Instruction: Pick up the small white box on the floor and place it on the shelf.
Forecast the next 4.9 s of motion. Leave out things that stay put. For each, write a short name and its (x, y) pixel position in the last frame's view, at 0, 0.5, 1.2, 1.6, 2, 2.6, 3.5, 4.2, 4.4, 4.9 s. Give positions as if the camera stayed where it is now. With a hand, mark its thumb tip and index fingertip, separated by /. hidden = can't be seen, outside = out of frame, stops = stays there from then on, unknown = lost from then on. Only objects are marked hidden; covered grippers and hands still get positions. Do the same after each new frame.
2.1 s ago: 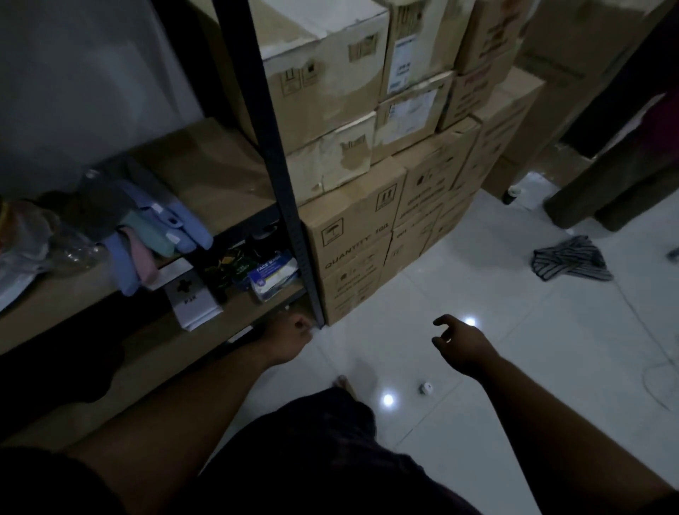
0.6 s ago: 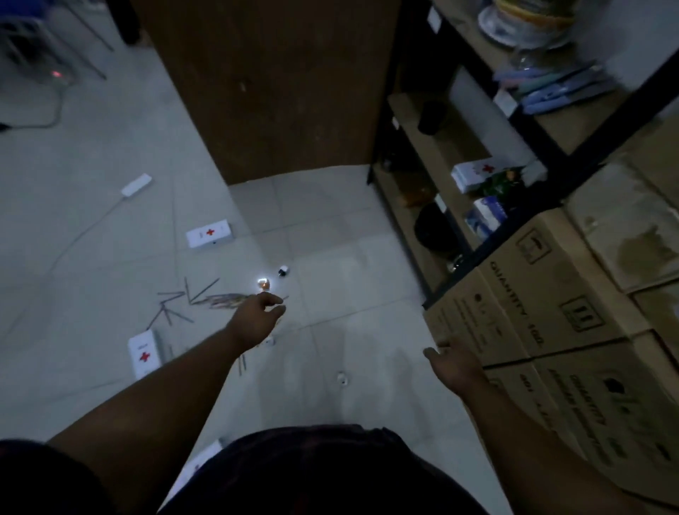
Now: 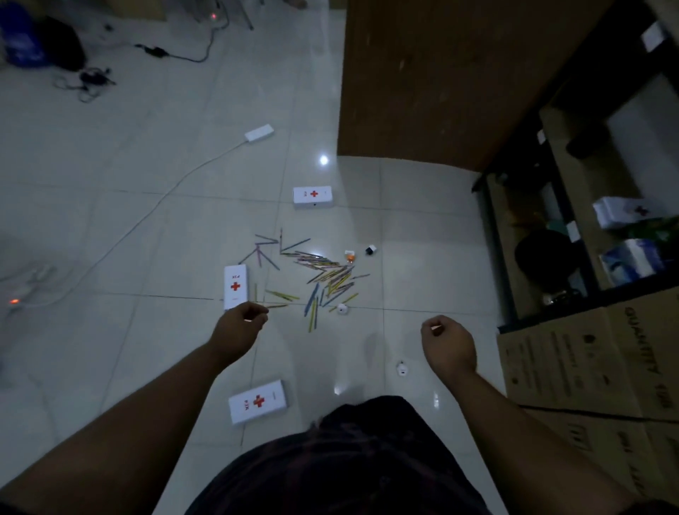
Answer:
white first aid box with red cross: (258, 401) (258, 401) (258, 401) (258, 401) (258, 401) (258, 401) (286, 387) (264, 306) (299, 282) (484, 269)
left hand: (264, 317)/(266, 315) (248, 268)/(250, 267) (216, 247)/(218, 247) (221, 292)/(223, 290) (239, 343)/(242, 341) (257, 381)/(261, 374) (301, 371)/(309, 365) (291, 268)/(301, 264) (322, 241)/(328, 241) (471, 267)/(475, 248)
right hand: (428, 329)/(424, 335) (382, 280)/(380, 285) (311, 337)/(308, 333) (259, 401)/(265, 395) (257, 439)/(266, 434) (272, 409)/(279, 413) (305, 386)/(316, 396) (289, 307)/(323, 316) (305, 303)/(332, 314) (501, 293)/(505, 297)

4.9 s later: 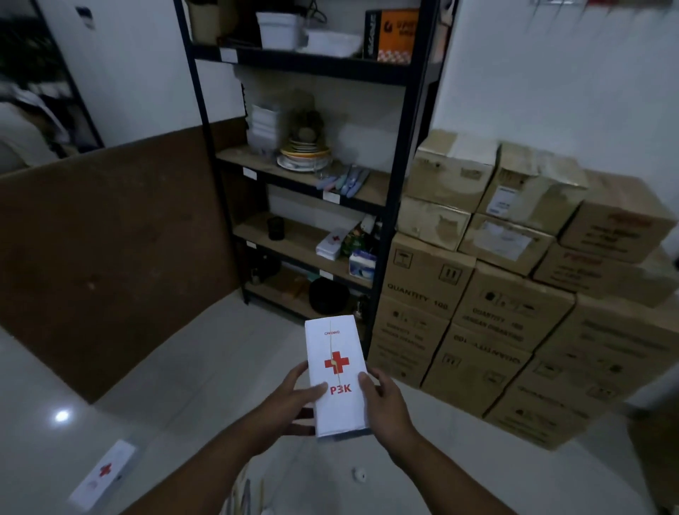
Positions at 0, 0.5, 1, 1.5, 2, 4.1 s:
white first aid box with red cross: (337, 373) (326, 280) (300, 218) (292, 210) (294, 217) (311, 233)
left hand: (332, 383)/(315, 364) (322, 298)/(309, 295) (298, 234)/(293, 234) (289, 225)/(282, 230) (285, 233)/(284, 236) (251, 231)/(252, 231)
right hand: (359, 372)/(361, 368) (339, 306)/(345, 309) (314, 248)/(313, 252) (303, 236)/(302, 238) (300, 236)/(299, 241) (287, 224)/(286, 228)

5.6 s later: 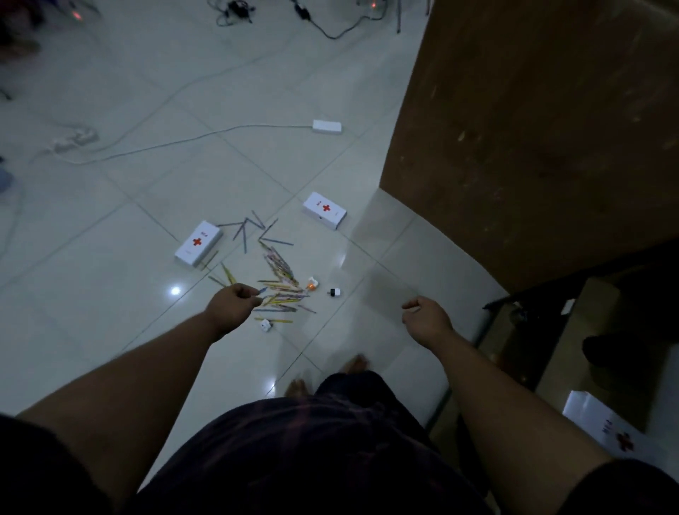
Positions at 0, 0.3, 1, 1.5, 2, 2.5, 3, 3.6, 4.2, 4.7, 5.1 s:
white first aid box with red cross: (198, 243) (198, 243) (198, 243) (198, 243) (198, 243) (198, 243) (198, 243) (198, 243) (198, 242) (180, 228) (128, 179)
left hand: (260, 299)/(257, 297) (246, 263)/(247, 266) (176, 229)/(178, 230) (88, 179)/(93, 179) (109, 112)/(114, 114) (104, 78)/(110, 83) (91, 84)/(98, 89) (162, 177)/(168, 177) (201, 227)/(207, 224) (182, 202)/(185, 203) (122, 142)/(118, 138)
right hand: (408, 315)/(403, 311) (393, 290)/(389, 285) (323, 230)/(317, 231) (212, 211)/(204, 209) (206, 160)/(200, 159) (169, 135)/(168, 132) (93, 143)/(100, 143) (156, 220)/(162, 223) (188, 245)/(189, 258) (173, 238)/(174, 245) (120, 193)/(124, 198)

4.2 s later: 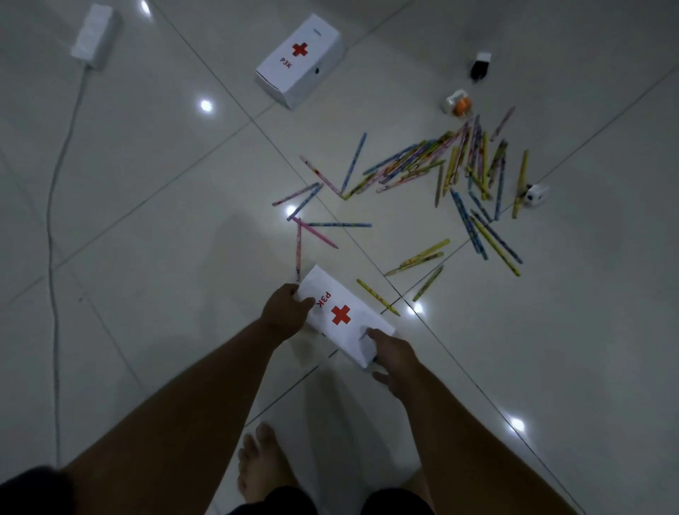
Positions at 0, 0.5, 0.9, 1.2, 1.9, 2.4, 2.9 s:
white first aid box with red cross: (341, 315) (366, 317) hidden hidden hidden hidden hidden
left hand: (314, 300)/(300, 293) (288, 298)/(284, 297) unknown
right hand: (363, 330)/(380, 336) (431, 323)/(440, 326) unknown

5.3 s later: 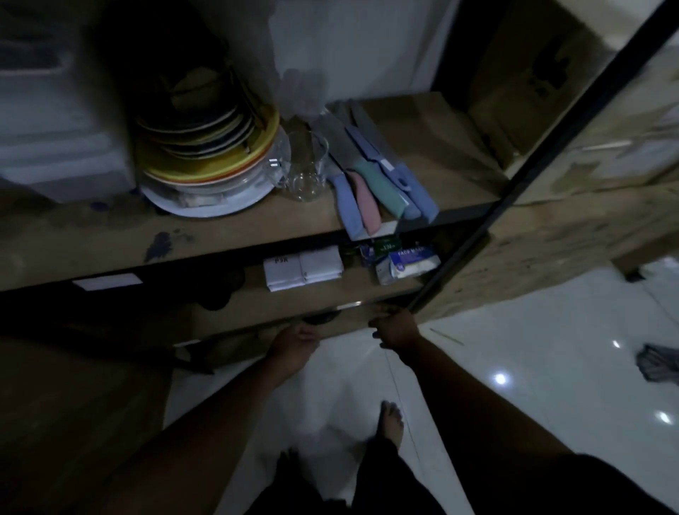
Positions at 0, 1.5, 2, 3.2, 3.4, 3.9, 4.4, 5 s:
left hand: (321, 342)/(320, 334) outside outside outside unknown
right hand: (375, 324)/(375, 317) (458, 437)/(454, 450) outside outside outside outside outside outside

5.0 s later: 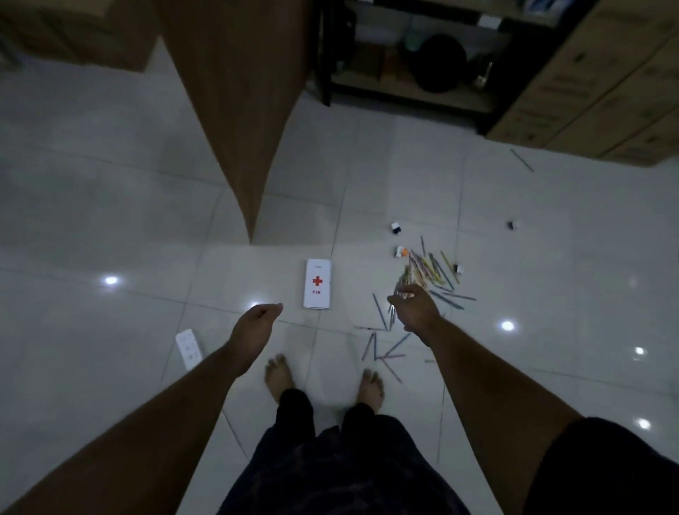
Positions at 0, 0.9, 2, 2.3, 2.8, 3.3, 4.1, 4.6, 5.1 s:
white first aid box with red cross: (317, 284) (318, 283) (403, 216) (455, 138) outside outside outside outside outside
left hand: (281, 305)/(283, 312) (309, 287)/(309, 290) (400, 242)/(377, 233) (450, 175)/(418, 160) outside outside outside unknown
right hand: (390, 298)/(398, 294) (327, 293)/(335, 290) (423, 248)/(426, 240) (483, 181)/(487, 170) outside outside outside outside outside

